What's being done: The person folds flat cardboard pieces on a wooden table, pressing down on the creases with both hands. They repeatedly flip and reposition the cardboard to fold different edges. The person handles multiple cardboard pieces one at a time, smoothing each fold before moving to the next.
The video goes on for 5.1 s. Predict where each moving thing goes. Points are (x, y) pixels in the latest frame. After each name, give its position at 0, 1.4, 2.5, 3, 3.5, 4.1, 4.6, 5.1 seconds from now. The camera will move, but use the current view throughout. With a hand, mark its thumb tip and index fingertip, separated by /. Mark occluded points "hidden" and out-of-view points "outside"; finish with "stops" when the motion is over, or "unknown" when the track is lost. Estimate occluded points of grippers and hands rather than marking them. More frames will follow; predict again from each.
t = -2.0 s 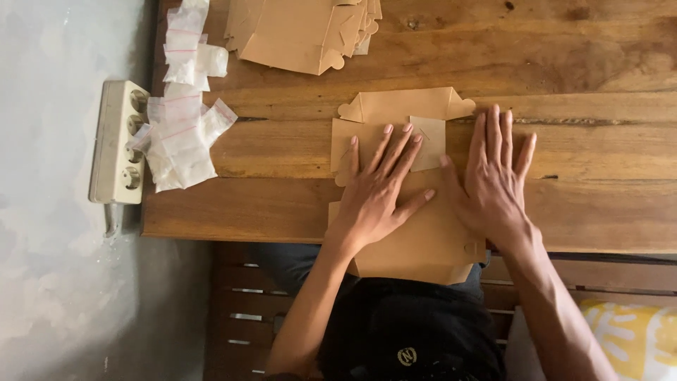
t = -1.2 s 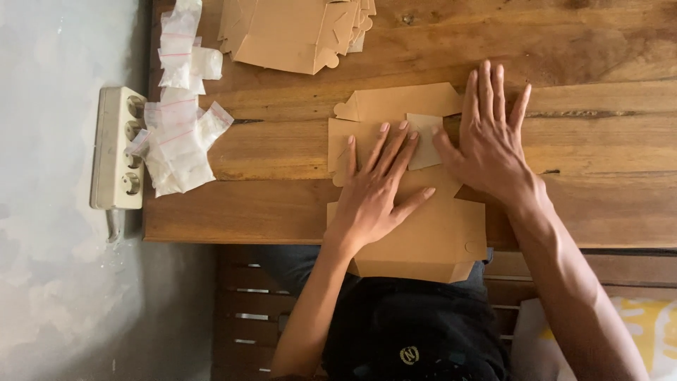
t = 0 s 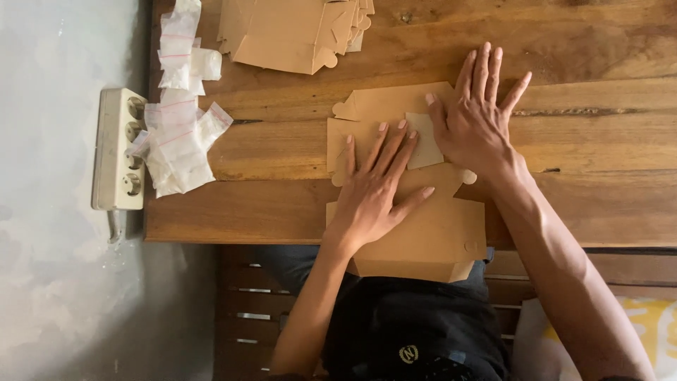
left hand: (432, 193)/(415, 134) (369, 176)/(323, 130) (369, 164)/(322, 117) (360, 104)/(314, 69) (361, 142)/(302, 111) (365, 142)/(300, 115) (364, 104)/(303, 75) (364, 169)/(294, 135)
right hand: (431, 95)/(475, 51) (387, 148)/(383, 106) (378, 168)/(374, 115) (375, 167)/(374, 114) stops

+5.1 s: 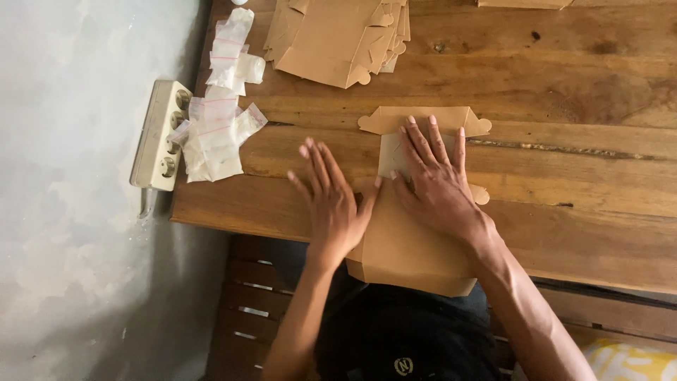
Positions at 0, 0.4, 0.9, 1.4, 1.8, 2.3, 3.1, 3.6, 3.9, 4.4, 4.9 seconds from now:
left hand: (382, 180)/(322, 141) (385, 169)/(325, 135) (388, 123)/(338, 90) (382, 166)/(329, 132) (380, 181)/(327, 148) (388, 145)/(341, 112) (388, 159)/(341, 125) (384, 171)/(335, 141) (387, 147)/(339, 116) (388, 132)/(340, 101) (382, 163)/(330, 131)
right hand: (393, 180)/(402, 128) (392, 179)/(400, 131) (392, 180)/(399, 131) (393, 179)/(401, 131) (394, 179)/(402, 132) (393, 179)/(400, 132) (392, 179)/(399, 131) (390, 179)/(401, 131) (392, 179)/(401, 130) (393, 178)/(404, 129) (415, 161)/(416, 141)

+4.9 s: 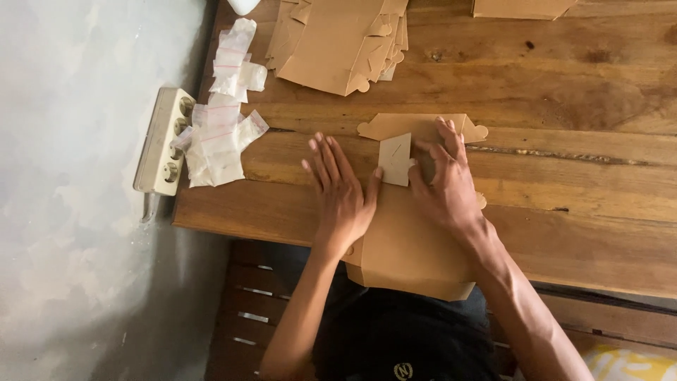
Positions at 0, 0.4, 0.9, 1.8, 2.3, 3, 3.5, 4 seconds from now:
brown die-cut cardboard box blank: (415, 205) (414, 209) (382, 211) (417, 200) (407, 173) (403, 171) (398, 171) (391, 168)
left hand: (380, 169)/(330, 138) (380, 138)/(328, 112) (295, 134)/(331, 113) (381, 141)/(370, 161) (387, 109)/(389, 95) (434, 150)/(439, 111) (429, 223)/(431, 146) (428, 219)/(431, 141)
right hand: (413, 167)/(414, 148) (398, 165)/(403, 164) (411, 165)/(407, 170) (464, 159)/(469, 161) (471, 231)/(470, 219) (564, 173)/(549, 156) (514, 174)/(512, 160) (486, 172)/(486, 151)

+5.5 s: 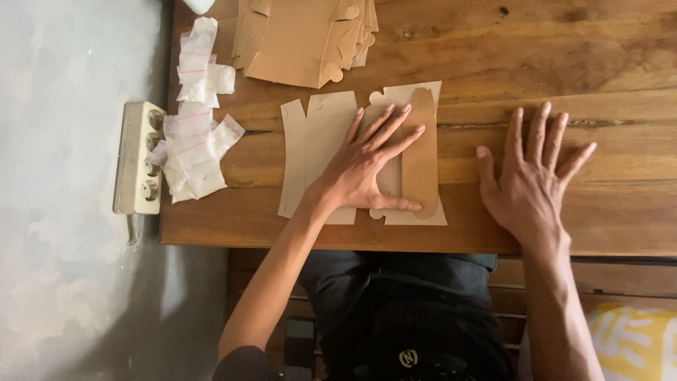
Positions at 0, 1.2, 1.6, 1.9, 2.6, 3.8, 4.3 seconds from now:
left hand: (419, 212)/(423, 125) (421, 183)/(421, 131) (423, 184)/(419, 131) (423, 183)/(419, 132) (420, 165)/(418, 134) (416, 158)/(413, 137) (416, 159)/(416, 133)
right hand: (484, 146)/(522, 103) (433, 190)/(465, 144) (431, 176)/(464, 128) (429, 136)/(462, 93) (428, 137)/(455, 95) (429, 97)/(454, 58) (433, 169)/(454, 128)

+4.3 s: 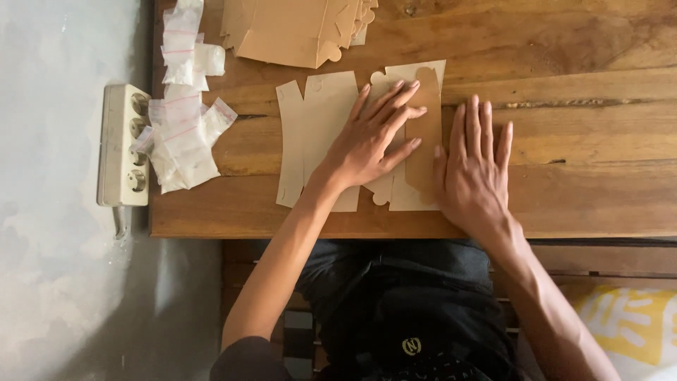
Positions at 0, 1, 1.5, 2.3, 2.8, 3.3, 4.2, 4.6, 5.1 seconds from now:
right hand: (438, 152)/(460, 108) (433, 75)/(460, 34) (434, 139)/(452, 96) (436, 106)/(457, 60) (435, 102)/(457, 57) (438, 182)/(454, 137) (436, 86)/(462, 41) (439, 165)/(471, 114) (435, 143)/(476, 91)

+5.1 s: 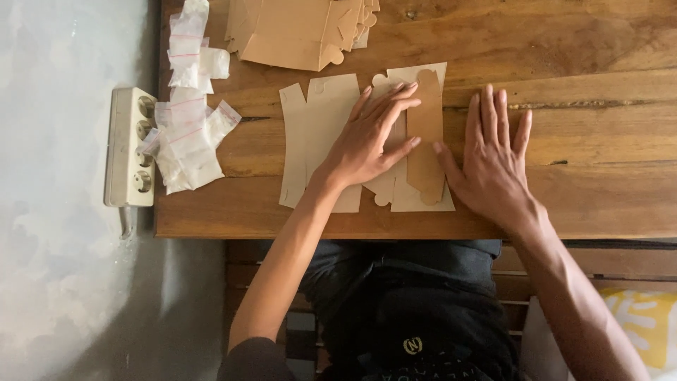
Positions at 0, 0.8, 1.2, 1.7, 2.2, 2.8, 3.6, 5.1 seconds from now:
brown die-cut cardboard box blank: (366, 140) (366, 140) (369, 139) (399, 92) (366, 99) (381, 149) (368, 151) (366, 152)
left hand: (419, 139)/(418, 104) (375, 96)/(371, 71) (286, 143)/(296, 125) (233, 213)/(276, 135) (297, 172)/(286, 127) (432, 183)/(414, 128) (425, 180)/(423, 139) (432, 167)/(421, 142)
right hand: (436, 144)/(477, 93) (437, 129)/(405, 117) (480, 102)/(462, 92) (466, 71)/(483, 62) (466, 92)/(466, 80) (495, 132)/(480, 120) (443, 156)/(476, 100) (444, 151)/(481, 102)

